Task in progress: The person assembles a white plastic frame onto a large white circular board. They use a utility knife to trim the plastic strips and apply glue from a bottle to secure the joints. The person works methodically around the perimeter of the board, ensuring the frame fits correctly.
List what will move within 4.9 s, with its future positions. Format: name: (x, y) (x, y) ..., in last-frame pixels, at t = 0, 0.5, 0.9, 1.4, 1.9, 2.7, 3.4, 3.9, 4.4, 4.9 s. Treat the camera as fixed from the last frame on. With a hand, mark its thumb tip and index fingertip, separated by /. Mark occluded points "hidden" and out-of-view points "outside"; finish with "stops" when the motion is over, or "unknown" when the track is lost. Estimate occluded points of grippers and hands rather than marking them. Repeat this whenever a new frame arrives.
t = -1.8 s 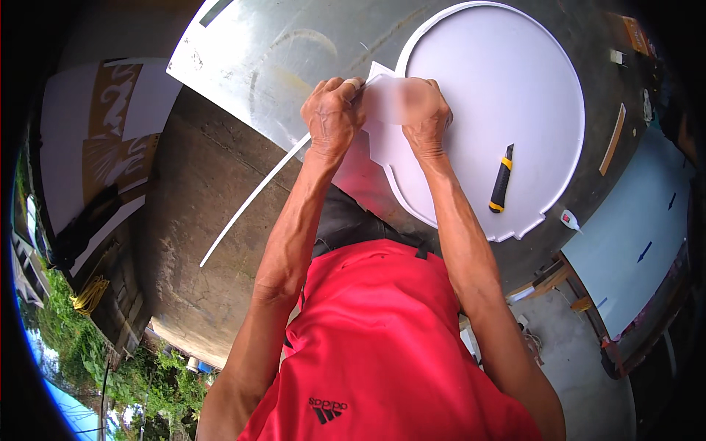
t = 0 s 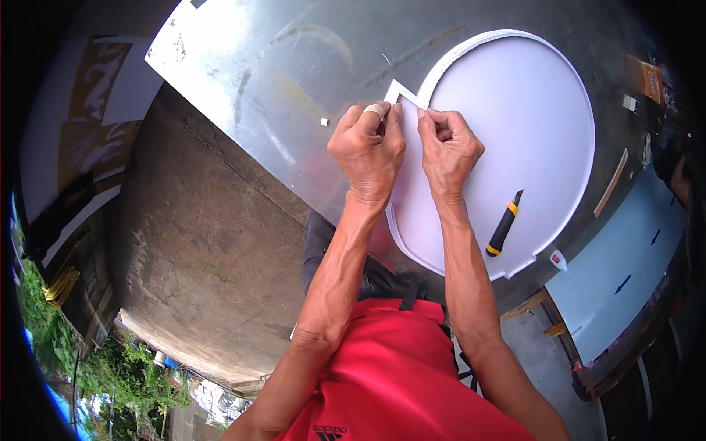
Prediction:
white plastic strip with bent end: (396, 90) (393, 93) (391, 95) (390, 94) (391, 94) (393, 93) (391, 94) (397, 91) (399, 90) (414, 135)
left hand: (394, 108)/(387, 105) (391, 110)/(383, 105) (387, 114)/(380, 108) (386, 115)/(380, 105) (387, 114)/(379, 102) (389, 113)/(381, 100) (389, 113)/(381, 103) (397, 109)/(389, 101) (399, 111)/(393, 99) (401, 159)/(399, 144)
right hand: (423, 112)/(429, 117) (419, 118)/(427, 124) (417, 121)/(425, 125) (416, 119)/(427, 120) (420, 119)/(427, 119) (420, 118)/(427, 121) (420, 120)/(427, 123) (422, 115)/(429, 119) (425, 114)/(431, 117) (424, 143)/(424, 124)

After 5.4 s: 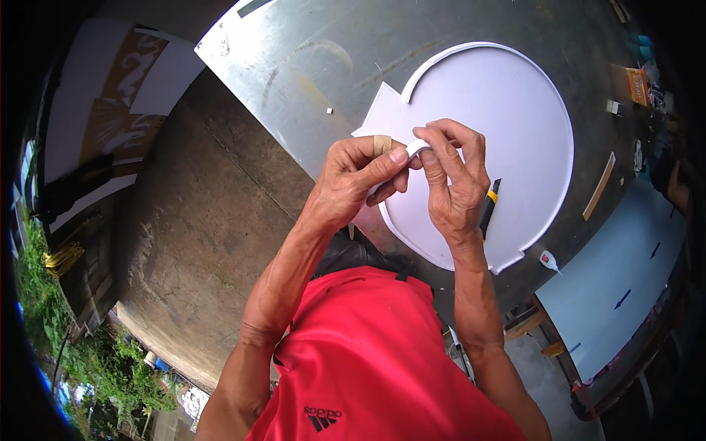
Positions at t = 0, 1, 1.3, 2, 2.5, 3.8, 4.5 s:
white plastic strip with bent end: (416, 146) (426, 202) (413, 193) (391, 126) (386, 106) (383, 91) (381, 94)
left hand: (401, 145)/(413, 167) (415, 206)/(424, 197) (409, 195)/(416, 189) (382, 138)/(380, 129) (383, 116)/(379, 110) (380, 106)/(377, 96) (379, 111)/(376, 98)
right hand: (423, 150)/(420, 125) (428, 202)/(420, 176) (420, 187)/(410, 167) (411, 138)/(415, 129) (401, 114)/(404, 106) (403, 111)/(410, 113) (404, 116)/(409, 113)

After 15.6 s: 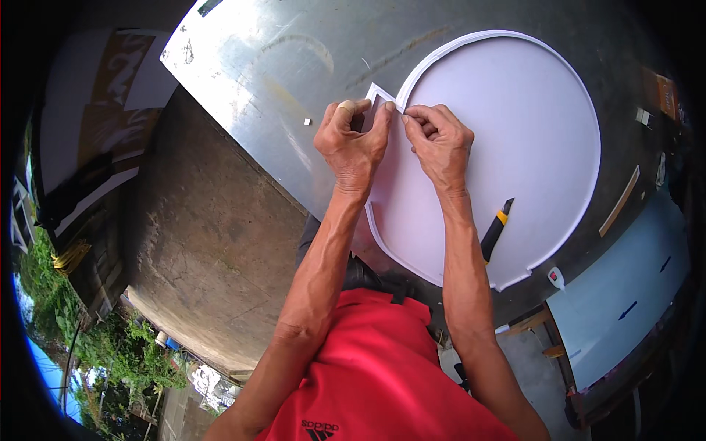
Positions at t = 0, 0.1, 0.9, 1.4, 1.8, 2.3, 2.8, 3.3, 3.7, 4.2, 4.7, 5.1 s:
left hand: (390, 105)/(367, 105) (389, 104)/(368, 105) (379, 107)/(366, 107) (373, 108)/(362, 110) (372, 108)/(361, 112) (375, 104)/(362, 113) (375, 100)/(363, 112) (375, 99)/(364, 108) (377, 99)/(365, 109) (384, 99)/(363, 106) stops

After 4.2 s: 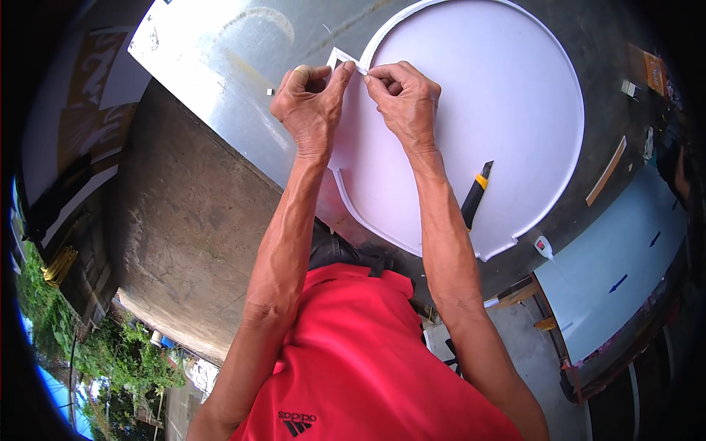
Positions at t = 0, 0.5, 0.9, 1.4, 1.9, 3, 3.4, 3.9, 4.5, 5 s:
small white glue bottle with red label: (544, 247) (544, 247) (544, 247) (544, 247) (544, 247) (542, 249) (541, 251) (544, 225) (474, 116) (471, 113)
right hand: (367, 79)/(371, 77) (369, 75)/(372, 75) (367, 77)/(369, 75) (382, 109)/(381, 102) (475, 230)/(471, 230) (538, 243)/(533, 247) (536, 243)/(532, 249) (534, 221)/(538, 217) (461, 119)/(474, 113) (377, 95)/(380, 84)

